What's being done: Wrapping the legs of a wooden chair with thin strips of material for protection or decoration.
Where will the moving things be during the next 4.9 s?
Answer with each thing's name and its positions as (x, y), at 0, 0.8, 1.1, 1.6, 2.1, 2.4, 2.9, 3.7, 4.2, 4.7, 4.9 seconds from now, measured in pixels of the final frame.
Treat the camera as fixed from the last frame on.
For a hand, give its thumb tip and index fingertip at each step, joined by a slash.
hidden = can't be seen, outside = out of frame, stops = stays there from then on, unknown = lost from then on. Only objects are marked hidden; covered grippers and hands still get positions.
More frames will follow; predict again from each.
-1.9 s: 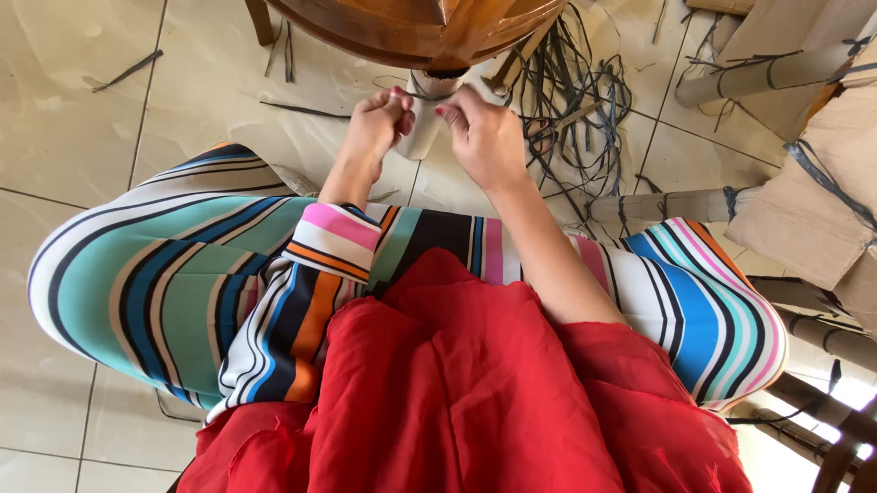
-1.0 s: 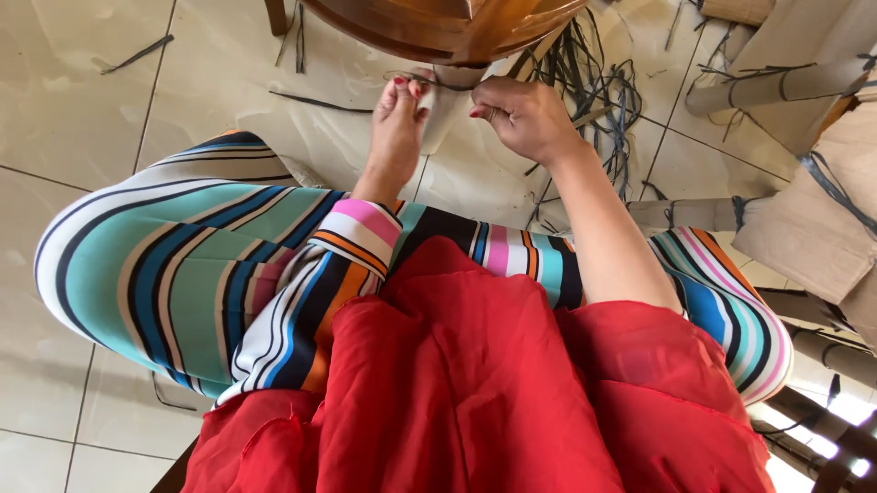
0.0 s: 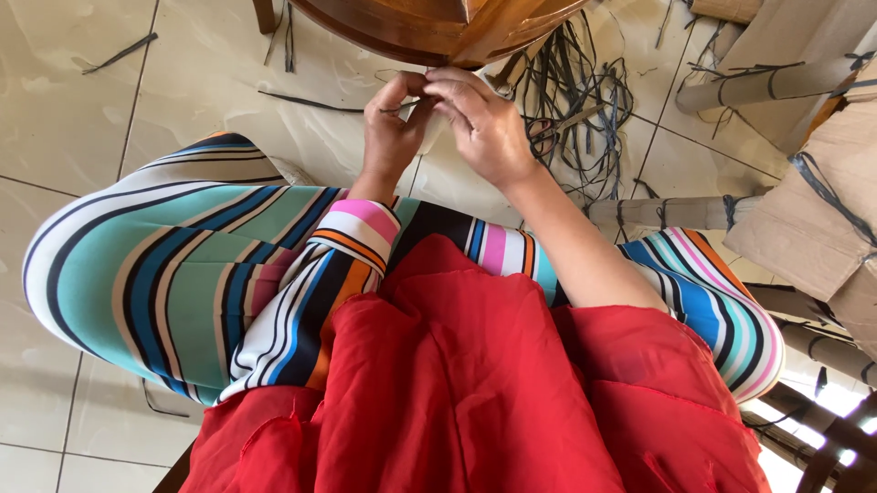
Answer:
short dark raffia strip: (417, 100) (433, 79) (433, 83) (432, 85) (441, 89) (447, 89) (476, 97) stops
left hand: (435, 104)/(430, 92) (426, 102)/(387, 64) (427, 97)/(396, 85) (420, 103)/(395, 81) (427, 98)/(396, 80) (420, 89)/(384, 75) (423, 112)/(423, 99) (434, 209)/(436, 202) stops
right hand: (439, 102)/(433, 84) (443, 95)/(439, 84) (441, 94)/(440, 84) (443, 99)/(437, 93) (450, 96)/(454, 93) (471, 94)/(469, 103) (520, 110)/(528, 112) (504, 201)/(520, 186) (498, 174)/(493, 171) (477, 198)/(468, 185) (472, 178)/(466, 173)

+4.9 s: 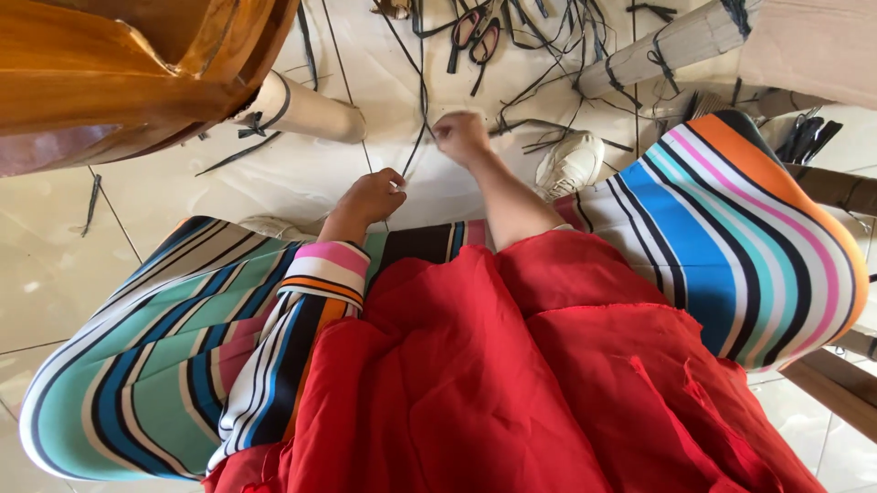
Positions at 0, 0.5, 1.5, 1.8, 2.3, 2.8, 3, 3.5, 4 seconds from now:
thin dark raffia strip: hidden (468, 86) (383, 142) (387, 152) (309, 121) (302, 113) (303, 117) (368, 100) (361, 92)
left hand: (399, 197)/(400, 187) (399, 198)/(400, 189) (375, 151)/(387, 160) (380, 152)/(384, 154) (309, 127)/(301, 130) (293, 100)/(305, 96) (282, 123)/(287, 101) (337, 127)/(338, 130) (334, 127)/(337, 133)
right hand: (440, 134)/(431, 131) (464, 154)/(467, 115) (392, 151)/(393, 150) (389, 157)/(394, 163) (464, 67)/(464, 78) (343, 80)/(344, 87) (347, 75)/(350, 86) (380, 112)/(379, 109) (384, 144)/(383, 141)

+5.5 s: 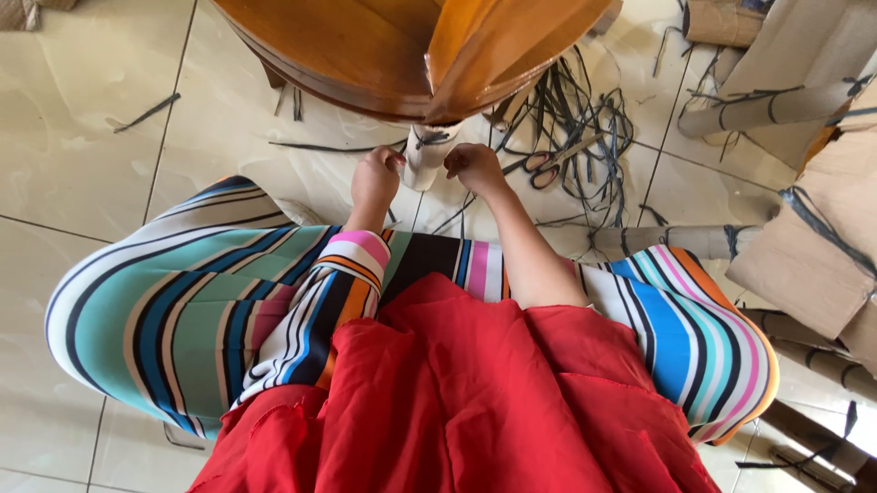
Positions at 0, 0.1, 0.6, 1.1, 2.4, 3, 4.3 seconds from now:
left hand: (394, 161)/(402, 165) (410, 174)/(408, 173) (426, 163)/(418, 169) (429, 168)/(421, 170) (396, 159)/(406, 174) (386, 148)/(397, 157) (420, 166)/(422, 172)
right hand: (452, 164)/(445, 170) (452, 170)/(445, 174) (430, 189)/(432, 186) (434, 175)/(442, 169) (413, 192)/(424, 195) (412, 190)/(417, 189) (441, 173)/(448, 173)

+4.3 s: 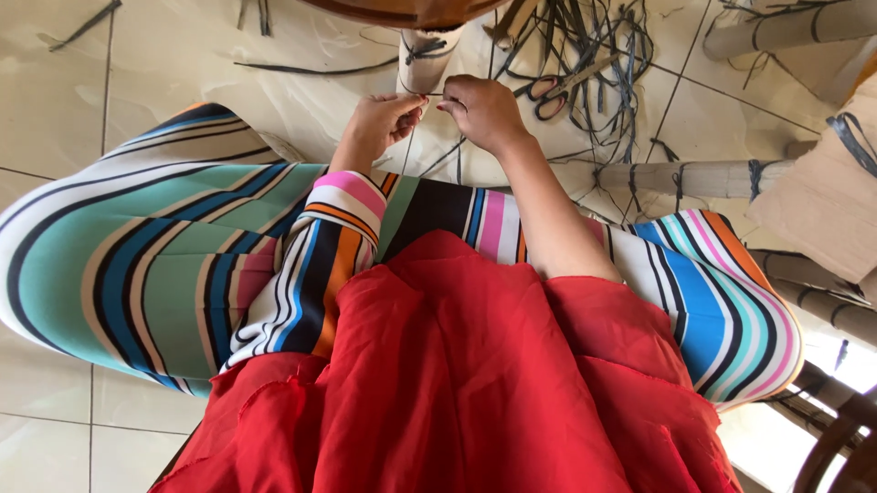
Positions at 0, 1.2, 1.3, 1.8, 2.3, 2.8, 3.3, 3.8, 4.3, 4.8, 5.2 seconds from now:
thin dark raffia strip: (429, 95) (421, 103) (418, 107) (421, 109) (423, 97) (421, 98) (425, 99) (430, 102) (447, 102) (440, 108) (440, 108)
left hand: (419, 97)/(421, 104) (419, 108)/(418, 103) (420, 110)/(421, 103) (416, 94)/(418, 102) (414, 98)/(406, 111) (415, 102)/(405, 116) (417, 105)/(415, 105) (419, 110)/(422, 103) (415, 110)/(412, 108) (426, 167)/(421, 160) (427, 166)/(425, 160)
right hand: (443, 105)/(451, 105) (431, 91)/(426, 111) (423, 100)/(432, 122) (424, 106)/(429, 117) (429, 105)/(430, 102) (425, 95)/(425, 106) (436, 104)/(434, 100) (433, 101)/(431, 107) (466, 107)/(462, 102) (526, 161)/(530, 153) (484, 171)/(512, 154)

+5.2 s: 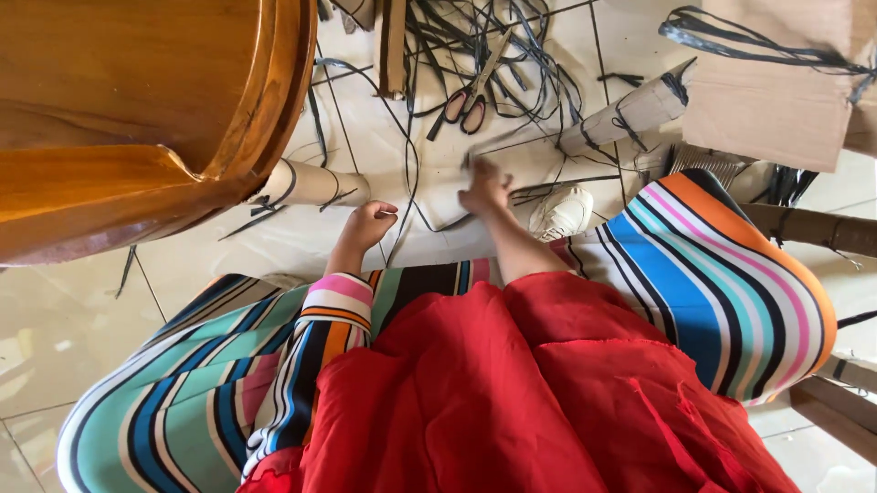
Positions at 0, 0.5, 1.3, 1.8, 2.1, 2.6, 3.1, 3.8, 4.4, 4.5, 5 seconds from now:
wide dark raffia strip: hidden hidden (426, 136) (423, 161) (449, 197) (447, 242) (384, 171) (409, 151) (403, 147) (402, 145) (361, 192)
left hand: (395, 219)/(395, 212) (393, 218)/(393, 212) (405, 222)/(408, 214) (395, 196)/(403, 195) (410, 246)/(409, 255) (402, 233)/(414, 225) (385, 192)/(392, 184) (368, 169)/(387, 175) (351, 185)/(367, 192) (336, 185)/(358, 182) (284, 192)/(296, 190)
right hand: (454, 191)/(476, 159) (449, 163)/(447, 152) (437, 226)/(440, 218) (409, 245)/(399, 242) (469, 128)/(469, 129) (477, 180)/(492, 175) (391, 179)/(397, 198) (437, 90)/(453, 124) (431, 67)/(457, 92) (431, 72)/(457, 96) (406, 186)/(427, 186)

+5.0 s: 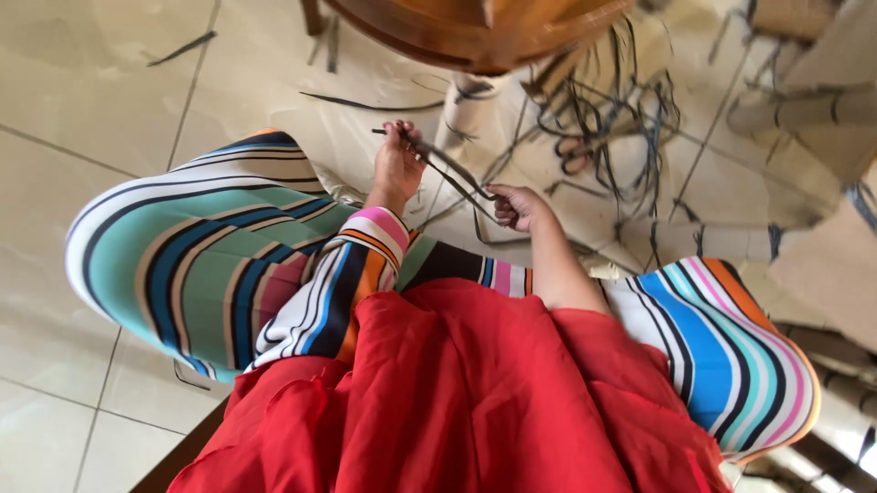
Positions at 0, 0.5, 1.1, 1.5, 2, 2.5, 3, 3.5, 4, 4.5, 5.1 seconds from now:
wide dark raffia strip: (449, 167) (434, 158) (443, 153) (443, 155) (445, 151) (447, 150) (449, 150) (450, 151) (466, 155) (476, 153) (457, 167)
left hand: (384, 122)/(397, 128) (365, 108)/(348, 92) (370, 107)/(362, 95) (372, 104)/(367, 95) (383, 107)/(370, 99) (380, 106)/(367, 100) (377, 105)/(368, 99) (373, 107)/(373, 104) (360, 115)/(360, 113) (399, 138)/(399, 122) (453, 173)/(455, 167)
right hand: (487, 186)/(505, 197) (493, 171)/(491, 189) (506, 175)/(503, 181) (508, 178)/(508, 183) (512, 183)/(511, 181) (517, 178)/(517, 174) (519, 175)/(518, 174) (523, 172)/(523, 173) (536, 174)/(541, 174) (523, 147)/(533, 142) (461, 165)/(465, 149)

